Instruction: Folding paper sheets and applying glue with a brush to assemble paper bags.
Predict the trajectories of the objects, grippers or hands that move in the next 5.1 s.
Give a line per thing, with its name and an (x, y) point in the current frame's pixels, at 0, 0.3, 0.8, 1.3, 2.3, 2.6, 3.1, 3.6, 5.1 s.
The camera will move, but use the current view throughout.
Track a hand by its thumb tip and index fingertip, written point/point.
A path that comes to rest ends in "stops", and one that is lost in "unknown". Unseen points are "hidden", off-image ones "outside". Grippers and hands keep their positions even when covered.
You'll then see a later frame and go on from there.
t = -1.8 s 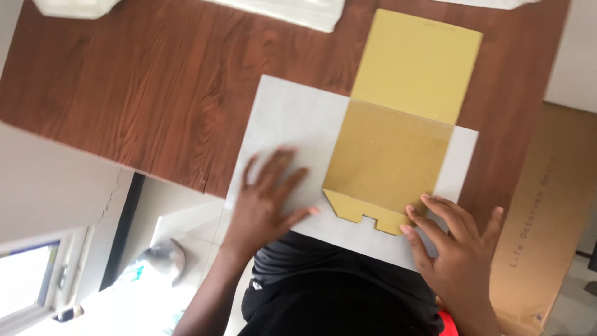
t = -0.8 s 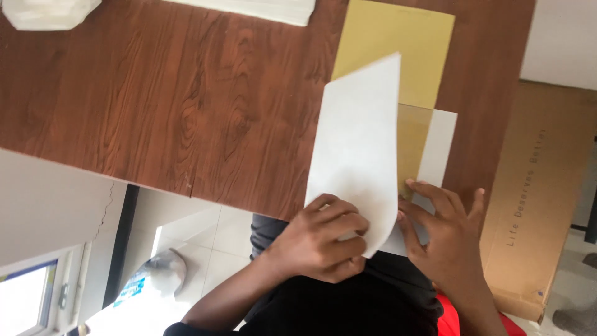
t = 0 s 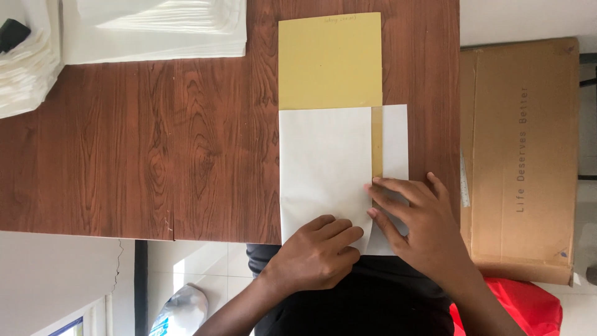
white paper sheet: (331, 177) (330, 179) (330, 184) (335, 205) stops
yellow cardboard template: (331, 101) (331, 101) (331, 101) (331, 101) (331, 101) (331, 101) (331, 101) (331, 101) (333, 128)
left hand: (352, 245)/(341, 257) (352, 245)/(342, 257) (298, 196)/(300, 151) (302, 206)/(300, 152) (296, 200)/(302, 142) (296, 185)/(302, 139) (299, 190)/(301, 137) (299, 193)/(304, 134) (333, 215)/(323, 157)
right hand: (372, 211)/(367, 191) (371, 211)/(364, 193) (373, 211)/(365, 197) (362, 190)/(357, 171) (324, 199)/(308, 187) (305, 240)/(282, 207) (313, 287)/(283, 225) (325, 302)/(293, 248) (272, 51)/(309, 42)

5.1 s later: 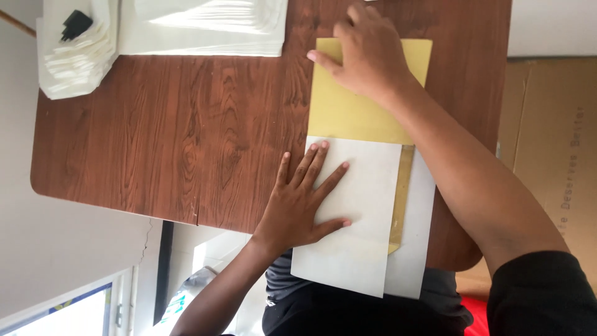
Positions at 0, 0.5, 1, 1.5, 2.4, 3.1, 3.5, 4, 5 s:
yellow cardboard template: (362, 133) (363, 134) (363, 133) (363, 133) (341, 129) stops
left hand: (353, 221)/(349, 163) (356, 230)/(349, 163) (360, 224)/(350, 159) (362, 224)/(352, 159) (365, 222)/(350, 156) (324, 223)/(329, 149) (326, 213)/(324, 137) (326, 200)/(320, 125) (316, 209)/(318, 131)
right hand: (309, 54)/(347, 46) (308, 49)/(349, 42) (311, 49)/(350, 44) (311, 52)/(348, 47) (359, 203)/(349, 170) (365, 209)/(354, 165) (368, 196)/(350, 163) (337, 292)/(306, 240) (360, 301)/(353, 266)

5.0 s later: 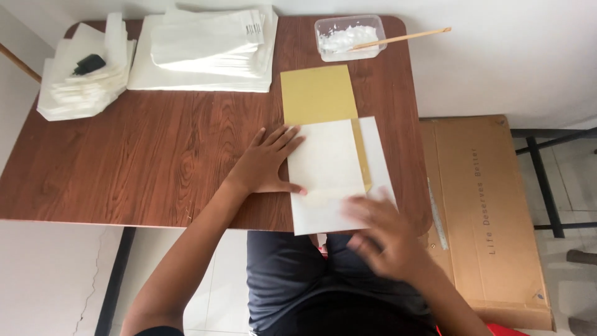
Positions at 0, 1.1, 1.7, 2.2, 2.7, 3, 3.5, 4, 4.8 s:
wooden glue brush: (399, 38) (399, 38) (394, 29) outside (434, 159) (417, 158) (412, 150) (411, 143) (419, 148)
left hand: (305, 194)/(303, 136) (337, 148)/(335, 127) (325, 153)/(329, 132) (323, 153)/(324, 132) (326, 158)/(327, 129) (326, 166)/(328, 133) (328, 167)/(328, 129) (328, 166)/(328, 127) (333, 177)/(327, 124)
right hand: (352, 240)/(343, 212) (364, 167)/(360, 151) (406, 16)/(395, 22) outside (428, 147)/(435, 151) (410, 149)/(414, 148) (395, 133)/(395, 147) (393, 131)/(400, 133) (396, 131)/(394, 147)

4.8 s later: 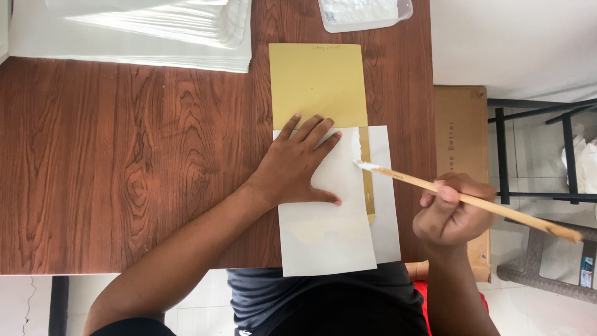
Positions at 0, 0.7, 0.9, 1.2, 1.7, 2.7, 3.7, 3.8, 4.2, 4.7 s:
wooden glue brush: (466, 199) (474, 201) (478, 171) (418, 118) (476, 176) (475, 219) (488, 187) (469, 178) (490, 213) (489, 235)
left hand: (341, 206)/(336, 135) (341, 218)/(337, 134) (340, 223)/(337, 134) (341, 228)/(338, 134) (341, 227)/(338, 135) (340, 227)/(338, 135) (341, 227)/(341, 135) (341, 227)/(341, 136) (342, 226)/(341, 150) (342, 231)/(347, 142)
right hand: (450, 184)/(433, 191) (457, 190)/(443, 194) (474, 159)/(453, 172) (405, 114)/(410, 130) (468, 163)/(454, 170) (460, 206)/(446, 206) (463, 174)/(447, 171) (449, 168)/(435, 169) (473, 202)/(456, 200) (478, 233)/(463, 224)

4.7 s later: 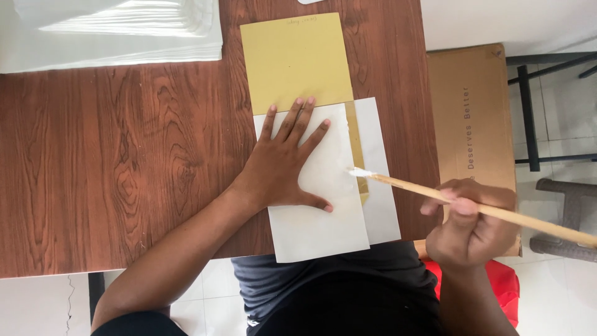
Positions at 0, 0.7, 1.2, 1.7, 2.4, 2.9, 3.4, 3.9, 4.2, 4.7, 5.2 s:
wooden glue brush: (472, 205) (452, 132) (454, 135) (473, 276) outside outside (506, 123) (482, 280) (482, 271) (480, 280) (475, 278)
left hand: (332, 214)/(328, 119) (334, 214)/(330, 119) (332, 214)/(328, 118) (333, 212)/(329, 117) (329, 217)/(328, 179) (327, 217)/(319, 185) (328, 215)/(328, 167) (330, 216)/(327, 154) (330, 215)/(323, 158) stops
right hand: (465, 203)/(453, 196) (427, 141)/(421, 152) (437, 129)/(432, 146) (433, 243)/(446, 271) outside outside (580, 123)/outside (495, 279)/(480, 273) (494, 271)/(479, 261) (500, 296)/(485, 268) (489, 288)/(484, 266)

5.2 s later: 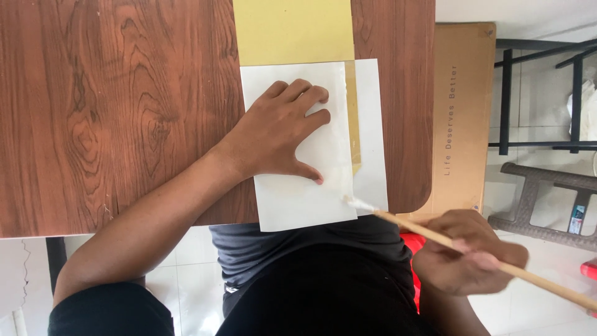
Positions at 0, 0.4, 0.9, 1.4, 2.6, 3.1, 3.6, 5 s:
white paper sheet: (307, 145) (307, 145) (307, 145) (309, 146) (312, 134) stops
yellow cardboard template: (298, 56) (298, 56) (298, 56) (299, 55) (304, 44) stops
wooden glue brush: (471, 251) (471, 248) (476, 249) (471, 194) (450, 104) (434, 102) (470, 238) (486, 242)
left hand: (320, 184)/(318, 122) (321, 183)/(318, 122) (321, 182)/(320, 121) (322, 184)/(326, 108) (335, 184)/(325, 98) (332, 189)/(332, 101) (331, 188)/(331, 100) (328, 165)/(332, 103)
right hand: (486, 261)/(481, 240) (486, 249)/(470, 234) (498, 251)/(471, 239) (468, 186)/(461, 176) (440, 101)/(428, 118) (416, 106)/(416, 123) (460, 227)/(493, 251) (484, 233)/(465, 216)

